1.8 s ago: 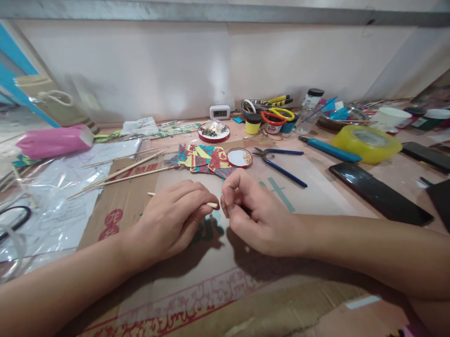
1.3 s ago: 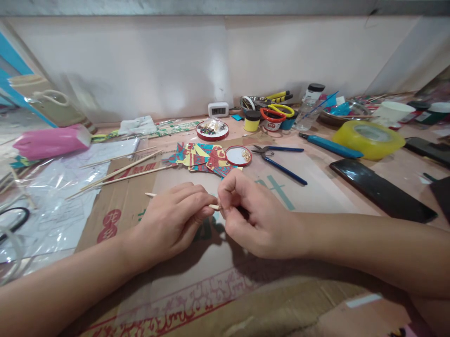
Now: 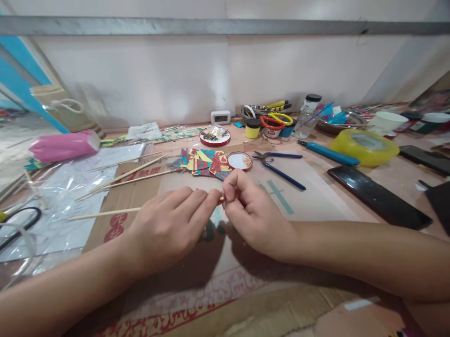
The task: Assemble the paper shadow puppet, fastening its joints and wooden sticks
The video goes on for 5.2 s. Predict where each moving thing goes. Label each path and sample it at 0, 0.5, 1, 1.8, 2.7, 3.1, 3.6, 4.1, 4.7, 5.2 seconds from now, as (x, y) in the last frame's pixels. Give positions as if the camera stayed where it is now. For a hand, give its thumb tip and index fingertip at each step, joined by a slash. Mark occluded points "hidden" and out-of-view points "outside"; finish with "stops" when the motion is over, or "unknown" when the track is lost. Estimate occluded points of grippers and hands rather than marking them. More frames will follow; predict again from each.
wooden stick: (144, 209) (170, 210) (154, 201) (162, 205) (176, 214) (156, 201) (164, 197) (168, 205) (146, 204) (158, 200)
left hand: (207, 208)/(217, 196) (215, 200)/(210, 213) (206, 204)/(213, 197) (212, 198)/(206, 208) (218, 205)/(213, 222) (205, 205)/(215, 199) (211, 198)/(209, 204) (211, 198)/(208, 207) (206, 206)/(213, 200) (209, 199)/(212, 202)
right hand: (228, 204)/(229, 202) (230, 205)/(230, 204) (224, 198)/(225, 192) (228, 203)/(222, 200) (231, 209)/(229, 211) (227, 204)/(223, 197) (227, 199)/(222, 193) (227, 204)/(222, 195) (226, 205)/(228, 200) (229, 203)/(228, 198)

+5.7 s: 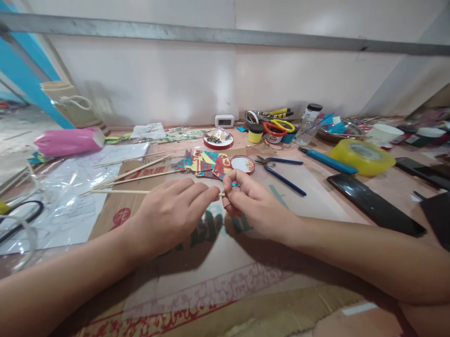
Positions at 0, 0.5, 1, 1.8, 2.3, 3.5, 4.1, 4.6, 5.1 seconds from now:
wooden stick: (157, 193) (174, 197) (167, 199) (177, 193) (174, 191) (181, 187) stops
blue-handled pliers: (277, 168) (277, 168) (277, 168) (277, 168) (283, 172) (247, 192) stops
left hand: (209, 202)/(216, 196) (216, 197)/(209, 201) (212, 201)/(213, 205) (214, 190)/(212, 193) (210, 186)/(207, 193) (212, 185)/(213, 190) (213, 187)/(213, 191) stops
right hand: (227, 196)/(228, 190) (228, 199)/(227, 193) (225, 204)/(224, 195) (303, 145)/(292, 141) (271, 176)/(266, 158) (239, 205)/(236, 175) (239, 206)/(236, 178) stops

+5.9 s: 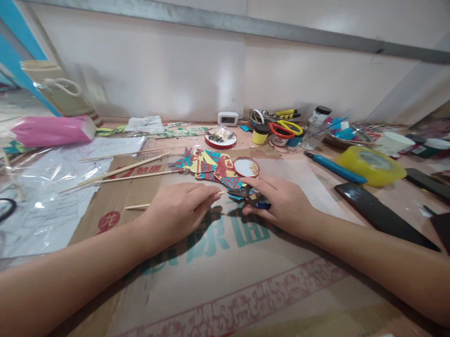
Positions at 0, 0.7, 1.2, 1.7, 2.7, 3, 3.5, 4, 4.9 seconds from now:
wooden stick: (176, 200) (176, 195) (175, 198) (171, 198) (177, 208) (182, 212) (179, 213) (179, 215) (176, 213)
blue-handled pliers: (253, 198) (250, 209) (265, 205) stops
left hand: (218, 196)/(215, 197) (216, 193)/(213, 196) (219, 201)/(217, 201) (219, 201)/(214, 204) (211, 228)/(221, 232) (214, 228)/(221, 233) (211, 231)/(221, 236) (215, 237)/(217, 238) (215, 233)/(226, 223)
right hand: (242, 211)/(241, 181) (240, 231)/(237, 189) (241, 188)/(235, 188) (232, 203)/(224, 195) (233, 192)/(230, 188) (232, 191)/(228, 188) (231, 194)/(228, 190) (238, 197)/(230, 188) (245, 218)/(242, 210)

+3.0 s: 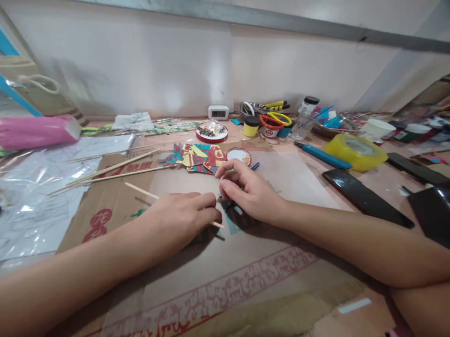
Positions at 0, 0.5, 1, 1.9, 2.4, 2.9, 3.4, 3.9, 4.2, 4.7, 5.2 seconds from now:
wooden stick: (174, 205) (171, 206) (171, 209) (165, 204) (171, 200) (175, 200) (176, 200) (177, 200) (180, 198) (184, 199) (176, 202)
left hand: (207, 218)/(214, 223) (204, 221)/(214, 225) (209, 227)/(211, 227) (205, 220)/(216, 211) (210, 210)/(212, 204) (213, 209)/(211, 206) (213, 208)/(213, 205) (217, 210)/(213, 202) (216, 203)/(214, 206) stops
right hand: (222, 182)/(218, 179) (221, 184)/(218, 181) (228, 187)/(219, 178) (235, 206)/(231, 197) (229, 206)/(227, 193) (219, 215)/(211, 195) (222, 211)/(212, 193) (228, 208)/(223, 191) (234, 213)/(230, 200) (232, 212)/(229, 200) (234, 206)/(233, 204)

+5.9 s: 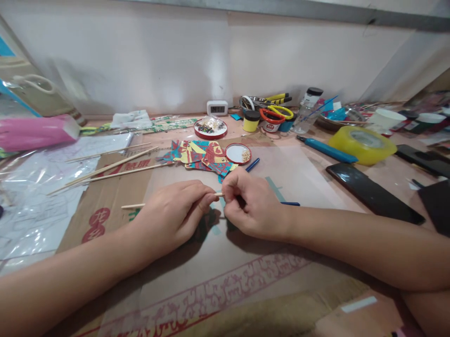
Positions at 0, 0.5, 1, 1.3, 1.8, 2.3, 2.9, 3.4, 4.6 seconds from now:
wooden stick: (173, 200) (151, 195) (163, 201) (144, 197) (166, 199) (168, 206) (145, 203) (164, 189) (154, 185)
blue-handled pliers: (252, 189) (252, 189) (252, 189) (252, 189) (252, 189) (252, 189) (252, 189) (252, 189) (247, 174)
left hand: (214, 198)/(211, 209) (205, 198)/(213, 193) (210, 197)/(210, 202) (203, 202)/(211, 193) (209, 193)/(208, 196) (215, 200)/(208, 207) (205, 202)/(209, 201) (205, 184)/(206, 188) (203, 187)/(206, 183)
right hand: (230, 202)/(230, 199) (225, 197)/(226, 190) (227, 199)/(226, 196) (224, 193)/(223, 189) (224, 194)/(220, 188) (229, 202)/(223, 197) (224, 198)/(222, 194) unknown

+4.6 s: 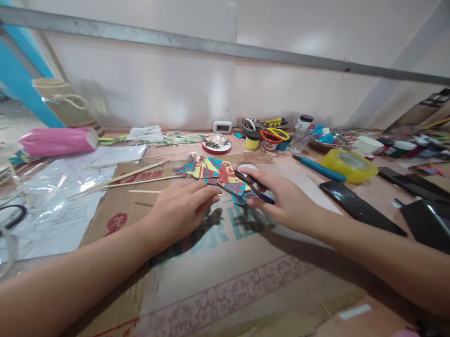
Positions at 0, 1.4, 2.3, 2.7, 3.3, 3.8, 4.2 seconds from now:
blue-handled pliers: (255, 187) (247, 185) (244, 198) stops
left hand: (216, 196)/(218, 194) (209, 190)/(207, 191) (215, 195)/(212, 195) stops
right hand: (249, 201)/(241, 173) (240, 203)/(237, 173) (237, 216)/(234, 186) stops

